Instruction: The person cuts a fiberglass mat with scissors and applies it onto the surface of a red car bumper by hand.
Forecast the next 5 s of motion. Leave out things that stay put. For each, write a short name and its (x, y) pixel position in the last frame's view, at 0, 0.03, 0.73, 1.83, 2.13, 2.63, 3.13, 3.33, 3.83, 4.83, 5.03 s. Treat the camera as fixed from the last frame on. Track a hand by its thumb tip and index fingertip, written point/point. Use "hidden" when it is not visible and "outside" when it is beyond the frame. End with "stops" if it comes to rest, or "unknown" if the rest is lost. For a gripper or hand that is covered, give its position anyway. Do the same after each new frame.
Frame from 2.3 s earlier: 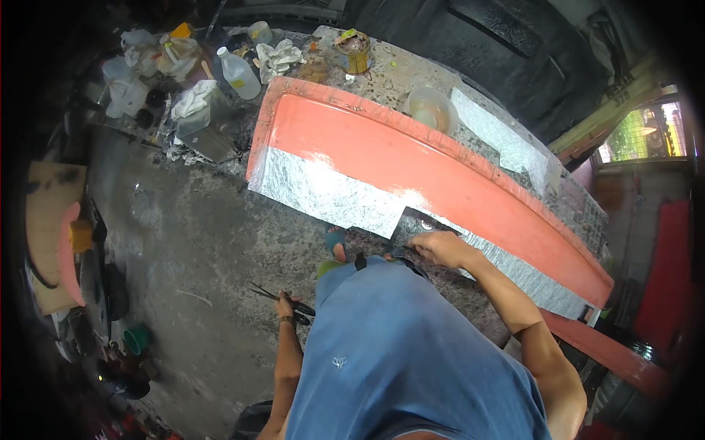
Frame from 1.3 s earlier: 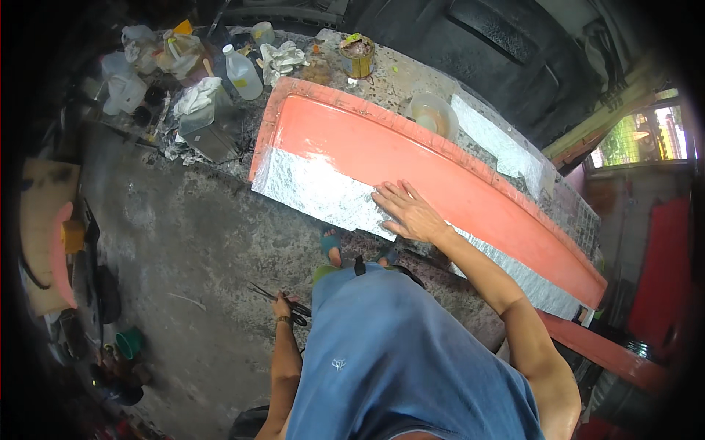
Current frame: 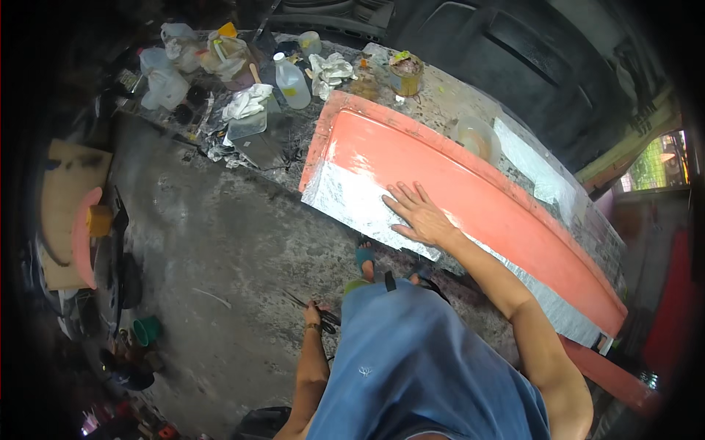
black-handled scissors: (314, 311) (313, 310) (305, 317) (303, 313) (300, 313) (294, 310) (278, 297) (274, 292) (304, 282) (347, 351) (349, 350)
left hand: (307, 297)/(318, 301) (308, 297)/(320, 302) (299, 306)/(310, 307) (296, 302)/(308, 303) (295, 301)/(306, 303) (290, 298)/(303, 301) (283, 288)/(292, 294) (283, 281)/(290, 288) (305, 260)/(313, 266) (343, 341)/(352, 343) (347, 339)/(356, 342)
right hand: (395, 228)/(387, 197) (394, 227)/(385, 196) (341, 202)/(331, 172) (324, 187)/(329, 156) (324, 205)/(327, 172) (310, 204)/(319, 171) (286, 204)/(301, 166) (274, 262)/(274, 247) (432, 220)/(428, 199) (433, 234)/(420, 203) (436, 227)/(423, 200)

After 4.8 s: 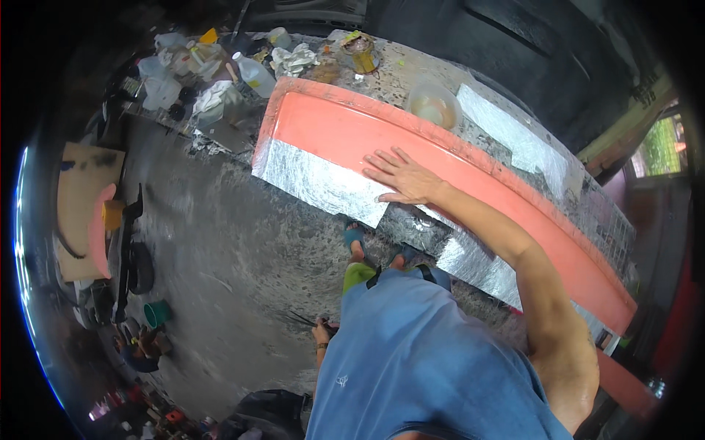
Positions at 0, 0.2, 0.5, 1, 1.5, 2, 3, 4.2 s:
left hand: (315, 315)/(327, 318) (319, 313)/(331, 318) (327, 325)/(338, 329) (307, 309)/(319, 309) (313, 317)/(325, 318) (311, 309)/(323, 311) stops
right hand: (380, 201)/(367, 170) (386, 195)/(372, 168) (378, 189)/(365, 162) (380, 191)/(364, 164) (377, 196)/(363, 167) (355, 181)/(341, 150) (350, 186)/(335, 157) (365, 169)/(338, 155)

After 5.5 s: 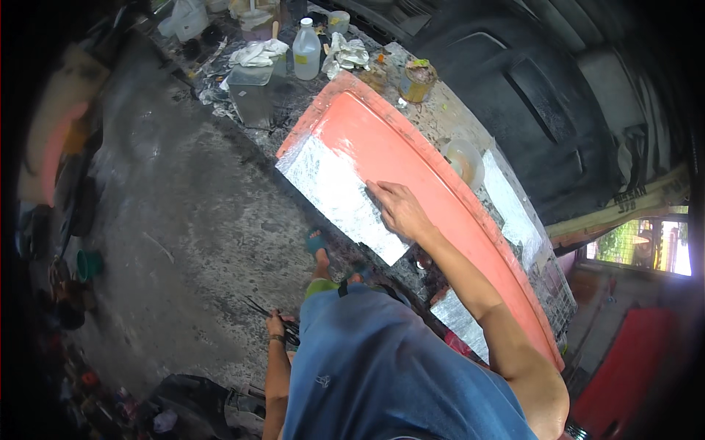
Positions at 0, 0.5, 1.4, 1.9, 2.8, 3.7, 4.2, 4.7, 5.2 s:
black-handled scissors: (275, 318) (273, 316) (258, 298) (367, 270) (481, 292) (486, 289) (480, 289) (478, 287) (476, 278)
left hand: (272, 307)/(281, 309) (271, 306)/(280, 308) (258, 286)/(263, 291) (404, 257)/(406, 240) (420, 297)/(418, 302) (447, 284)/(445, 286) (440, 280)/(431, 278) (442, 278)/(435, 278) (440, 271)/(433, 274)
right hand: (387, 207)/(373, 182) (372, 188)/(361, 167) (362, 213)/(354, 193) (366, 293)/(371, 263) (477, 294)/(473, 286) (482, 290)/(479, 275) (473, 288)/(471, 276) (471, 288)/(468, 274) (469, 279)/(466, 265)

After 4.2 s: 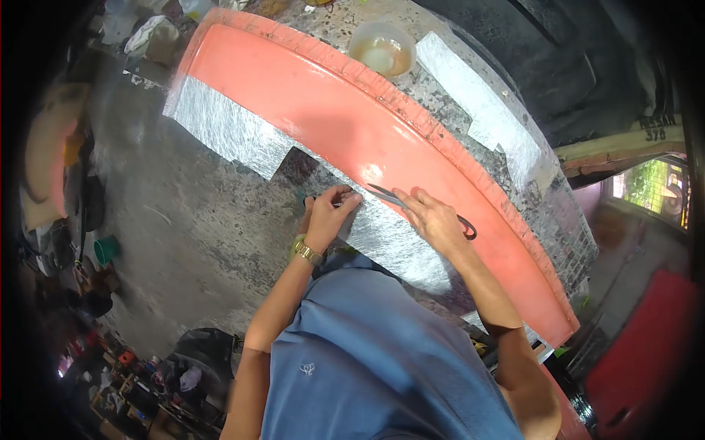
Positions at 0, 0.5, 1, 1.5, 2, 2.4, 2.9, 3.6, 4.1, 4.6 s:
black-handled scissors: (419, 209) (417, 207) (409, 192) (396, 189) (393, 187) (389, 184) (390, 180) (385, 184) (404, 186) (395, 189)
left hand: (359, 197)/(354, 196) (365, 194)/(358, 195) (356, 185)/(351, 190) (342, 173)/(342, 181) (341, 174)/(343, 181) (341, 173)/(344, 181) (339, 172)/(343, 179) (335, 170)/(339, 177) (342, 171)/(341, 177) (346, 177)/(339, 180)
right hand: (409, 208)/(401, 189) (405, 207)/(398, 187) (399, 194)/(390, 174) (386, 191)/(376, 171) (382, 189)/(372, 168) (377, 184)/(367, 164) (381, 179)/(369, 157) (375, 186)/(364, 164) (398, 190)/(386, 169) (387, 191)/(376, 171)

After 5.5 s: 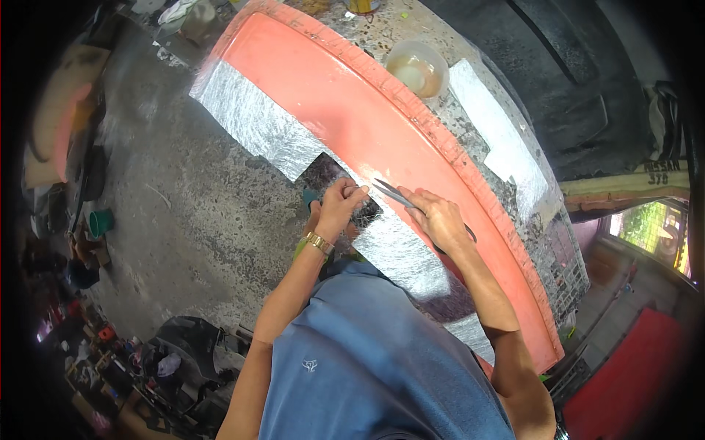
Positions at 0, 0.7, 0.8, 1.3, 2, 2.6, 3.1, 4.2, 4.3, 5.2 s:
black-handled scissors: (422, 210) (417, 205) (417, 205) (414, 202) (408, 204) (410, 199) (411, 198) (425, 213) (427, 214) (430, 208)
left hand: (367, 188)/(359, 191) (366, 188)/(360, 190) (366, 188)/(360, 190) (364, 183)/(360, 189) (361, 186)/(360, 188) (358, 177)/(360, 187) (359, 177)/(361, 186) (358, 177)/(358, 187) (356, 178)/(358, 187) (342, 183)/(334, 157)
right hand: (412, 210)/(404, 190) (406, 207)/(397, 187) (406, 206)/(397, 187) (404, 201)/(394, 181) (398, 204)/(391, 183) (402, 200)/(393, 179) (400, 199)/(391, 177) (414, 214)/(406, 193) (415, 214)/(407, 192) (419, 204)/(417, 178)

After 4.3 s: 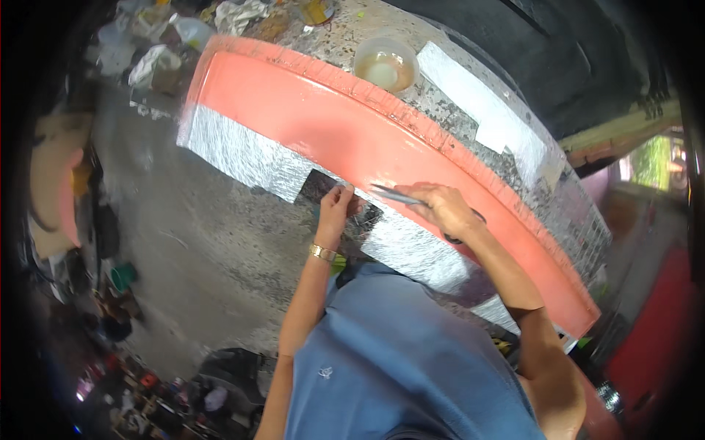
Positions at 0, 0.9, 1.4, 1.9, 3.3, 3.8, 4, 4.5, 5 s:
black-handled scissors: (425, 205) (426, 199) (394, 192) (447, 199) (468, 289) (448, 301) (443, 307) (327, 232) (234, 274)
left hand: (350, 186)/(355, 193) (337, 194)/(323, 172) (327, 180)/(330, 181) (363, 180)/(366, 170) (328, 190)/(342, 165) (342, 184)/(351, 164) (295, 237)/(304, 228) (294, 189)/(334, 192) (198, 236)/(225, 228)
right hand: (414, 207)/(401, 188) (414, 197)/(406, 173) (373, 191)/(365, 177) (440, 198)/(438, 184) (472, 276)/(476, 263) (452, 289)/(457, 275) (443, 296)/(450, 282) (372, 232)/(374, 206) (399, 206)/(388, 194)

